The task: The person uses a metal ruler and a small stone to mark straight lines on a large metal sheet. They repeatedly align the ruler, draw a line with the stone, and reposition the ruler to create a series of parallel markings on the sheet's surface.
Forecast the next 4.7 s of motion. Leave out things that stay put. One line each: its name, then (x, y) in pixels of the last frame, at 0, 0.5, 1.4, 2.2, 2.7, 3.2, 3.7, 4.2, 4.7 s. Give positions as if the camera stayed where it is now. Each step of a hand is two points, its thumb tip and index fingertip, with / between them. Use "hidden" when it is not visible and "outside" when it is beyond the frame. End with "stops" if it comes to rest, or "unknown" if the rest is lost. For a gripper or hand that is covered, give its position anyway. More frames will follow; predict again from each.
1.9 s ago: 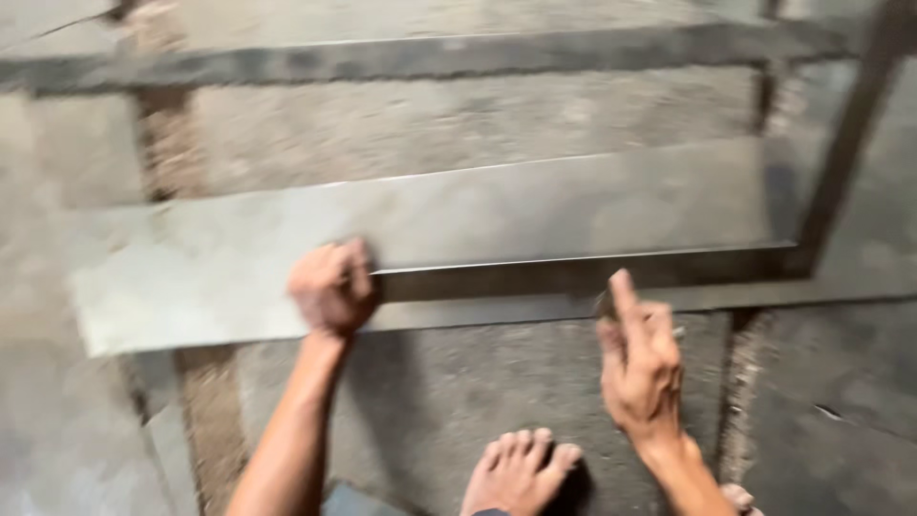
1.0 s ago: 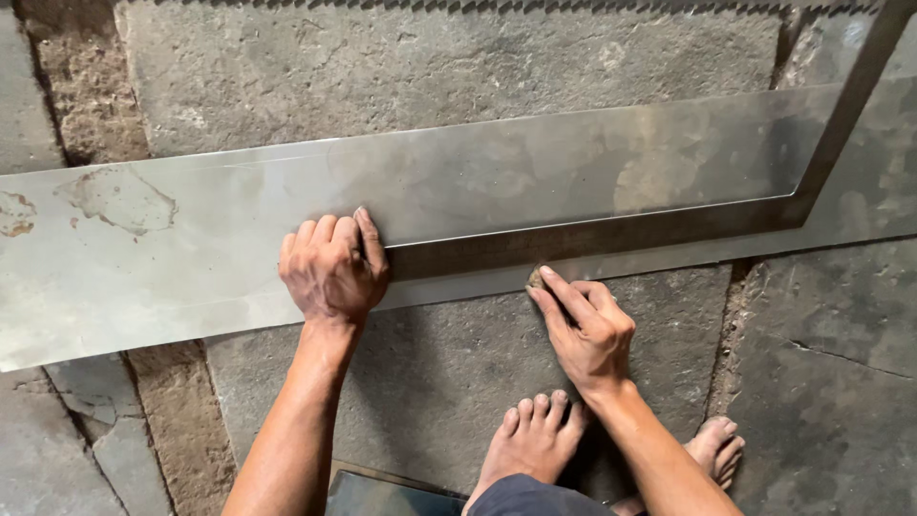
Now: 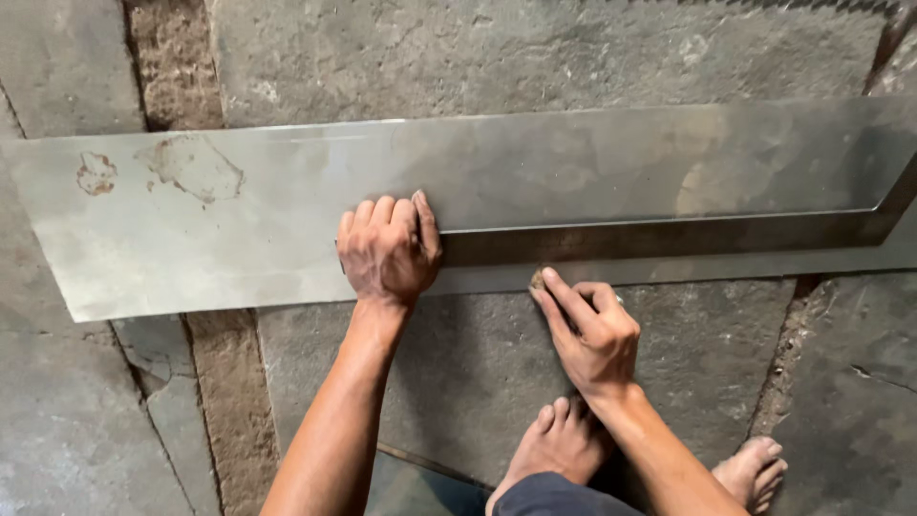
L-shaped metal ruler: (659, 238) (666, 239) (655, 239) (738, 194) (435, 280) (370, 267) (374, 278) (371, 275) (376, 266)
small flat marking stone: (539, 282) (551, 365) (493, 282) (641, 271) (622, 279) (497, 280) (493, 292) (493, 293) (538, 263)
left hand: (422, 193)/(410, 229) (422, 187)/(413, 223) (426, 194)/(417, 227) (494, 131)/(480, 164) (220, 227)/(213, 223) (347, 283)/(315, 238) (339, 296)/(307, 256) (341, 294)/(311, 251) (371, 286)/(339, 225)
right hand: (543, 292)/(552, 269) (537, 373)/(556, 355) (495, 297)/(503, 271) (597, 304)/(642, 262) (594, 294)/(623, 240) (493, 293)/(506, 245) (496, 303)/(504, 255) (500, 306)/(502, 256) (537, 280)/(565, 229)

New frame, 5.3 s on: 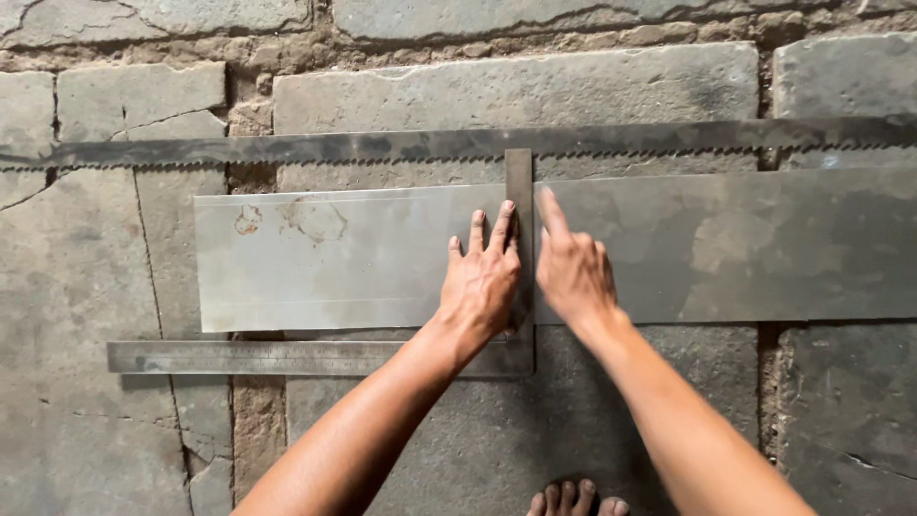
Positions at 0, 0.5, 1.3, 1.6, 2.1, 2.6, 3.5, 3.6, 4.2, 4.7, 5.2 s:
L-shaped metal ruler: (375, 358) (360, 359) (415, 362) (421, 369) (421, 372) (423, 361) (403, 359) (402, 363) (432, 360) (449, 366) (453, 380)
small flat marking stone: hidden hidden (514, 373) (514, 381) (516, 387) (516, 372) hidden hidden (512, 363) (552, 380) (555, 393)
left hand: (506, 327)/(505, 224) (505, 330)/(507, 224) (392, 380)/(369, 342) (390, 395)/(366, 354) (390, 398)/(367, 357) (390, 381)/(369, 338) (548, 313)/(549, 215) (544, 326)/(547, 226) (411, 394)/(396, 342) (401, 391)/(379, 349) (394, 409)/(371, 366)
right hand: (547, 236)/(552, 189) (557, 389)/(551, 326) (523, 383)/(534, 343) (525, 388)/(536, 350) (526, 392)/(535, 352) (523, 380)/(534, 341) (591, 229)/(586, 175) (594, 258)/(587, 197) (520, 387)/(527, 338) (561, 390)/(571, 351) (562, 397)/(573, 360)

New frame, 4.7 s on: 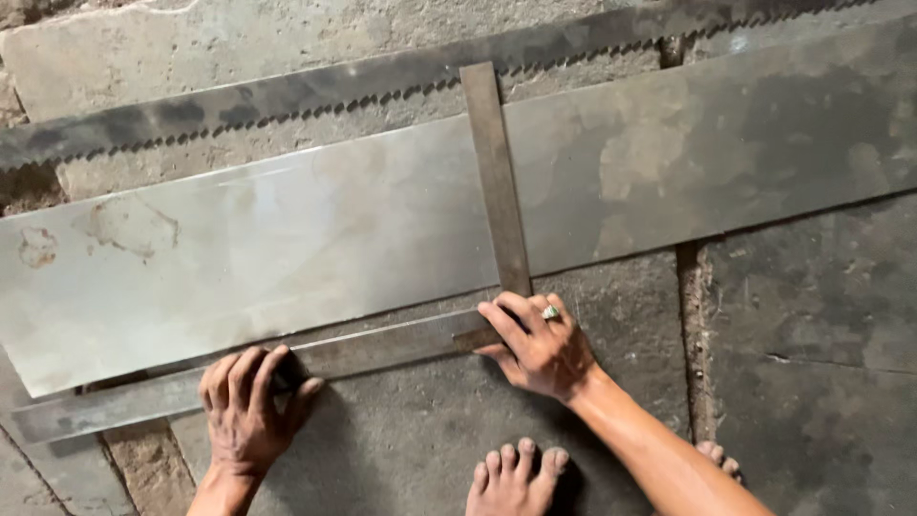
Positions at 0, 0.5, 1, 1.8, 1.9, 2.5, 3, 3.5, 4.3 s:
L-shaped metal ruler: (358, 351) (367, 364) (359, 362) (328, 354) (341, 345) (344, 349) (300, 365) (356, 348) (366, 333)
small flat marking stone: (474, 340) (478, 354) (475, 352) (553, 174) (546, 145) (561, 183) (571, 211) (520, 255) (452, 315)
left hand: (320, 383)/(280, 347) (318, 401)/(277, 366) (328, 390)/(286, 361) (498, 269)/(471, 172) (512, 257)/(490, 147) (512, 256)/(490, 157) (431, 296)/(392, 235) (506, 242)/(498, 152) (346, 340)/(314, 309)
right hand: (486, 346)/(489, 306) (488, 354)/(492, 316) (484, 354)/(492, 313) (549, 198)/(549, 168) (540, 162)/(554, 97) (578, 344)/(544, 275) (559, 237)/(552, 222) (525, 157)/(514, 80) (488, 313)/(464, 275)

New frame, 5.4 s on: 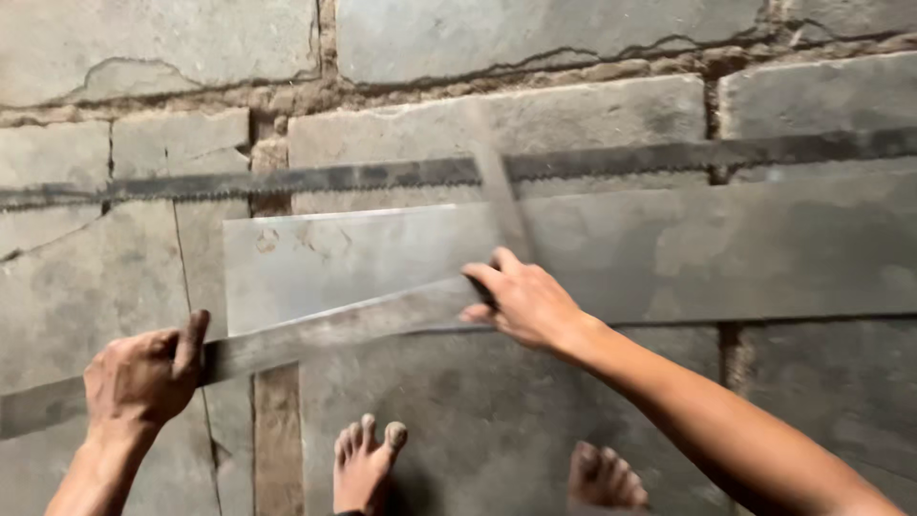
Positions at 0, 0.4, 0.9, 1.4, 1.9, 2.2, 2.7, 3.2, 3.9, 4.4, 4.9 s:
L-shaped metal ruler: (337, 330) (368, 231) (376, 222) (387, 216) (375, 219) (373, 217) (370, 216) (352, 216) (367, 214) (361, 308) (365, 312)
small flat marking stone: (480, 291) (450, 228) (470, 216) (403, 278) (344, 254) (347, 255) (324, 281) (316, 257) (395, 277) (454, 293) (442, 293)
left hand: (205, 324)/(197, 361) (233, 189)/(226, 226) (260, 188)/(256, 216) (266, 180)/(265, 209) (279, 189)/(279, 216) (283, 190)/(284, 216) (277, 186)/(281, 214) (275, 187)/(280, 212) (267, 180)/(270, 200) (255, 268)/(253, 302) (248, 275)/(240, 303)
right hand: (468, 316)/(474, 270) (446, 243)/(461, 200) (452, 233)/(469, 192) (406, 304)/(410, 253) (340, 262)/(352, 244) (344, 264)/(355, 248) (307, 288)/(325, 274) (319, 269)/(323, 252) (326, 374)/(351, 365) (428, 319)/(456, 286) (424, 322)/(452, 288)

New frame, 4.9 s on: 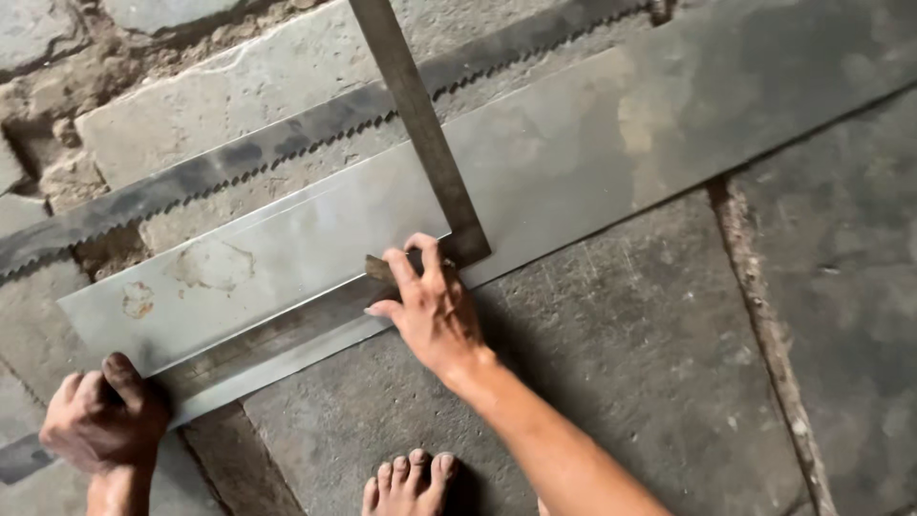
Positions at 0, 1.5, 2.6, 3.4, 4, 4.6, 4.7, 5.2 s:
L-shaped metal ruler: (301, 327) (312, 315) (294, 323) (303, 321) (286, 356) (98, 505) (101, 503) (120, 505)
small flat marking stone: (383, 268) (284, 387) (300, 477) (248, 389) (304, 345) (221, 460) (218, 462) (226, 468)
left hand: (116, 350)/(126, 388) (138, 342)/(151, 373) (134, 344)/(144, 373) (152, 345)/(162, 377) (125, 383)/(134, 402) outside/(42, 493) (121, 512)/(64, 491) outside/(82, 500)
right hand: (376, 310)/(392, 258) (292, 401)/(288, 372) (278, 479)/(296, 449) (250, 400)/(255, 375) (303, 396)/(305, 327) (233, 472)/(204, 432) (232, 472)/(205, 434) (242, 472)/(214, 437)

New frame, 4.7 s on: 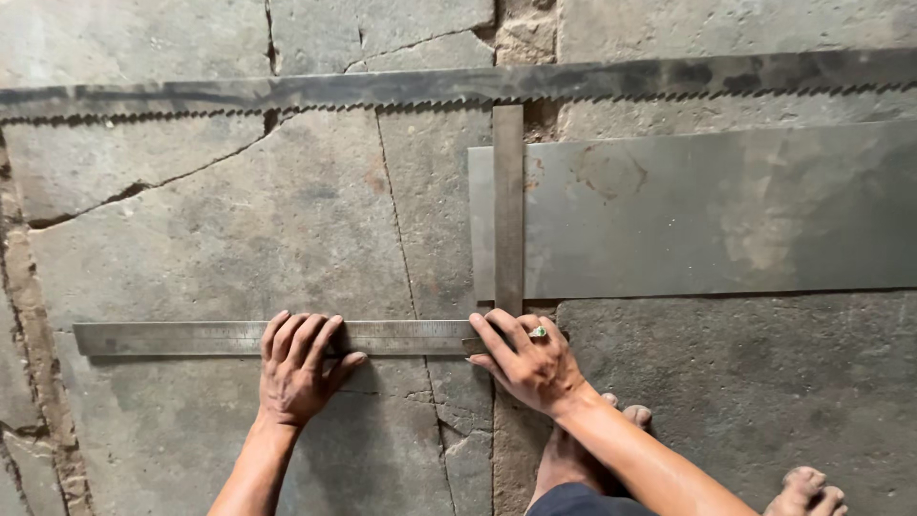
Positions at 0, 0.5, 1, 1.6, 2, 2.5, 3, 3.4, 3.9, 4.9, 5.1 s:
L-shaped metal ruler: (370, 337) (375, 344) (378, 345) (355, 335) (359, 335) (355, 335) (384, 336) (405, 338) (413, 345) (394, 333) (400, 334)
small flat marking stone: (476, 345) (479, 354) (480, 355) (567, 202) (555, 258) (543, 312) (485, 349) (512, 355) (511, 364) (612, 207) (599, 190)
left hand: (366, 351)/(341, 313) (365, 362)/(339, 326) (365, 362)/(341, 326) (499, 289)/(499, 195) (490, 260)/(505, 186) (495, 280)/(503, 186) (363, 351)/(336, 315) (387, 354)/(362, 319) (387, 365)/(362, 329) (549, 307)/(539, 197) (540, 284)/(550, 180)
right hand: (478, 359)/(479, 316) (482, 363)/(483, 322) (485, 363)/(487, 324) (570, 235)/(569, 201) (541, 196)/(546, 138) (552, 346)/(567, 289) (494, 355)/(498, 309) (523, 360)/(525, 317) (525, 366)/(527, 322) (612, 238)/(609, 206) (599, 218)/(620, 161)

